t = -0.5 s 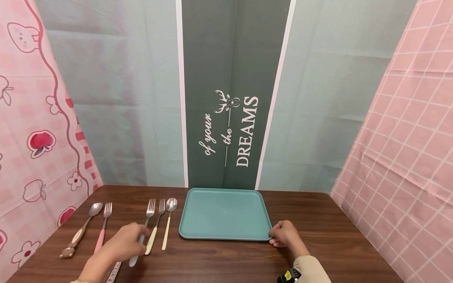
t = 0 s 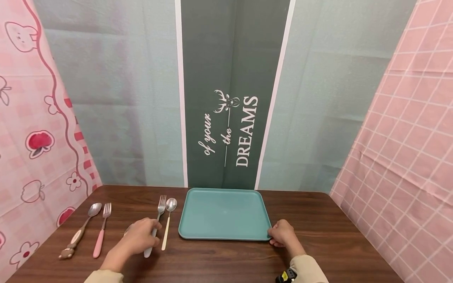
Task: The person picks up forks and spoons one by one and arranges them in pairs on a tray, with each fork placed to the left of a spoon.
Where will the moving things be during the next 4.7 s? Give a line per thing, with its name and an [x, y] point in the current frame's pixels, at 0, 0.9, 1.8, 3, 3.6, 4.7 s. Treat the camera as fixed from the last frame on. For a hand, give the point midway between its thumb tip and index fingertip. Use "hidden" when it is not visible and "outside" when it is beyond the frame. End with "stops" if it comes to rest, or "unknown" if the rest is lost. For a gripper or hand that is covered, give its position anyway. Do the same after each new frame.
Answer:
fork with pale blue handle: [157, 222] [171, 218] [183, 212] [191, 209] stops
left hand: [160, 239] [175, 233] [186, 225] [193, 221] stops

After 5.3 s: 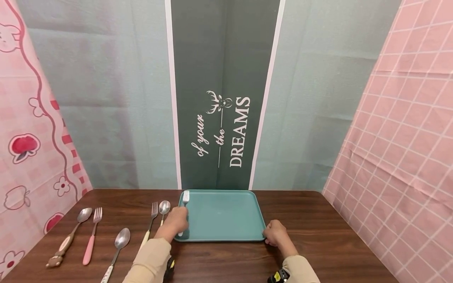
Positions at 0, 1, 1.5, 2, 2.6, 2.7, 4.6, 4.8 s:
left hand: [187, 223] [186, 226] [177, 226] [166, 228] [159, 238] [160, 238] unknown

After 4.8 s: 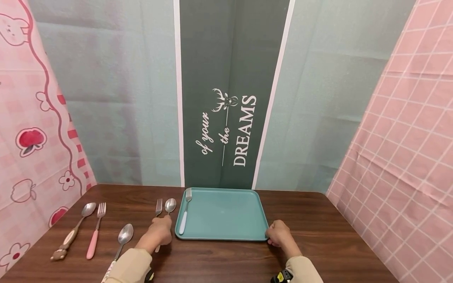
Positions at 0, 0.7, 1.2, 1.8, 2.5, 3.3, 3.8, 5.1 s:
spoon with thin cream handle: hidden hidden [167, 224] [166, 223] [167, 219] [175, 215] [184, 211] [195, 211]

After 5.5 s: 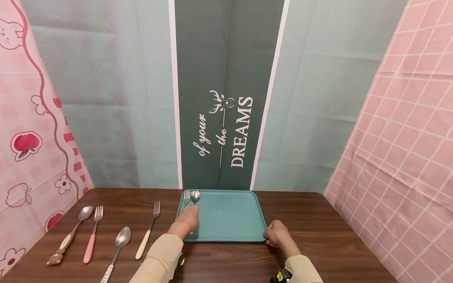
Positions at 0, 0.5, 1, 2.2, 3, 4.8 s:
left hand: [198, 223] [199, 224] [201, 225] [201, 223] [180, 227] unknown

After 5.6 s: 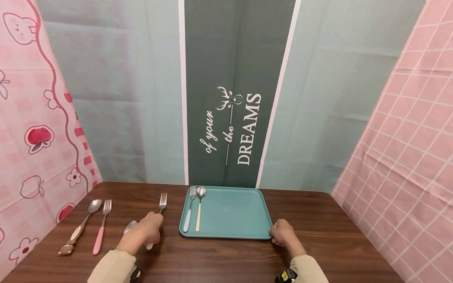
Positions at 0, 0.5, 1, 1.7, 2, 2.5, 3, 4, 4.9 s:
fork with pale yellow handle: [157, 220] [165, 216] [176, 211] [194, 208] [201, 208] [207, 210] [213, 210] [218, 209] [218, 208]
left hand: [158, 237] [166, 232] [180, 227] [199, 225] [206, 222] [211, 224] [217, 227] [222, 226] [223, 226]

